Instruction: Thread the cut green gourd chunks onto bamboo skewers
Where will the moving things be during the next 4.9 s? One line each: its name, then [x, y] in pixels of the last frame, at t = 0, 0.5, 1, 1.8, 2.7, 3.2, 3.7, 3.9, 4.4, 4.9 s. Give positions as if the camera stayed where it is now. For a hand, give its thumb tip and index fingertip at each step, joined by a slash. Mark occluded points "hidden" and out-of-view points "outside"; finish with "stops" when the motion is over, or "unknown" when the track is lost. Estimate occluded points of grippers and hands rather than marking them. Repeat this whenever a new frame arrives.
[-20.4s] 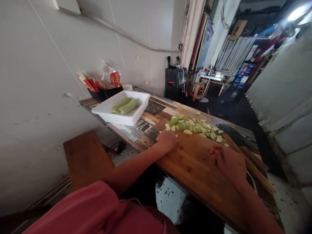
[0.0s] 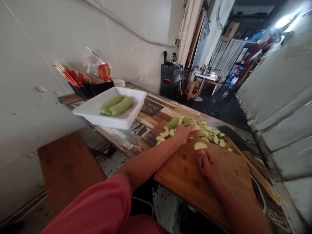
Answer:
bamboo skewer: [201, 150] [202, 149] [203, 149] [204, 148] [205, 146] [222, 147] [216, 147] [216, 147] [202, 151] [202, 151]
half-moon gourd slice: [200, 146] [201, 146] [202, 145] [204, 143] [205, 142] [222, 143] [216, 142] [215, 143] [199, 147] [200, 147]
half-moon gourd slice: [196, 128] [197, 129] [199, 131] [202, 134] [213, 136] [222, 137] [215, 136] [214, 136] [195, 140] [196, 140]
half-moon gourd slice: hidden hidden hidden hidden hidden hidden hidden [191, 125] [185, 120] hidden
left hand: [194, 125]/[194, 125] [196, 126]/[196, 127] [198, 128]/[198, 128] [201, 130]/[199, 130] unknown

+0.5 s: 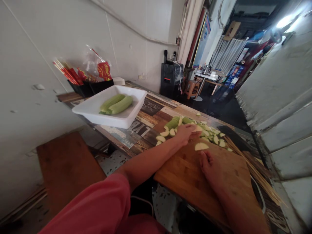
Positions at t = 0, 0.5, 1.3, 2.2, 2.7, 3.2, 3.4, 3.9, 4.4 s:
bamboo skewer: [202, 150] [203, 149] [204, 148] [206, 146] [222, 147] [216, 147] [216, 147] [202, 151] [202, 151]
half-moon gourd slice: [201, 146] [202, 146] [204, 143] [205, 142] [222, 143] [216, 143] [215, 143] [200, 147] [200, 147]
half-moon gourd slice: [197, 129] [199, 131] [202, 134] [214, 136] [222, 137] [215, 136] [215, 137] [195, 140] [196, 140]
half-moon gourd slice: hidden hidden hidden hidden hidden hidden [191, 124] [186, 119] hidden

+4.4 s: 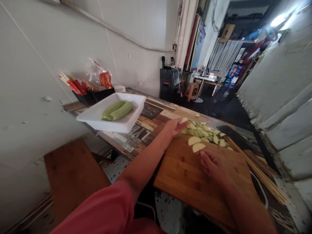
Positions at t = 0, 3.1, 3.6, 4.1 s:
bamboo skewer: [200, 151] [202, 148] [202, 150] [223, 146]
half-moon gourd slice: [198, 148] [200, 144] [201, 146] [223, 142]
half-moon gourd slice: [194, 140] [197, 138] [198, 139] [222, 135]
half-moon gourd slice: hidden [194, 129] [195, 130] [223, 128]
right hand: [198, 150]/[199, 157] [198, 147]/[197, 152] [199, 149]/[198, 154] [217, 143]/[214, 147]

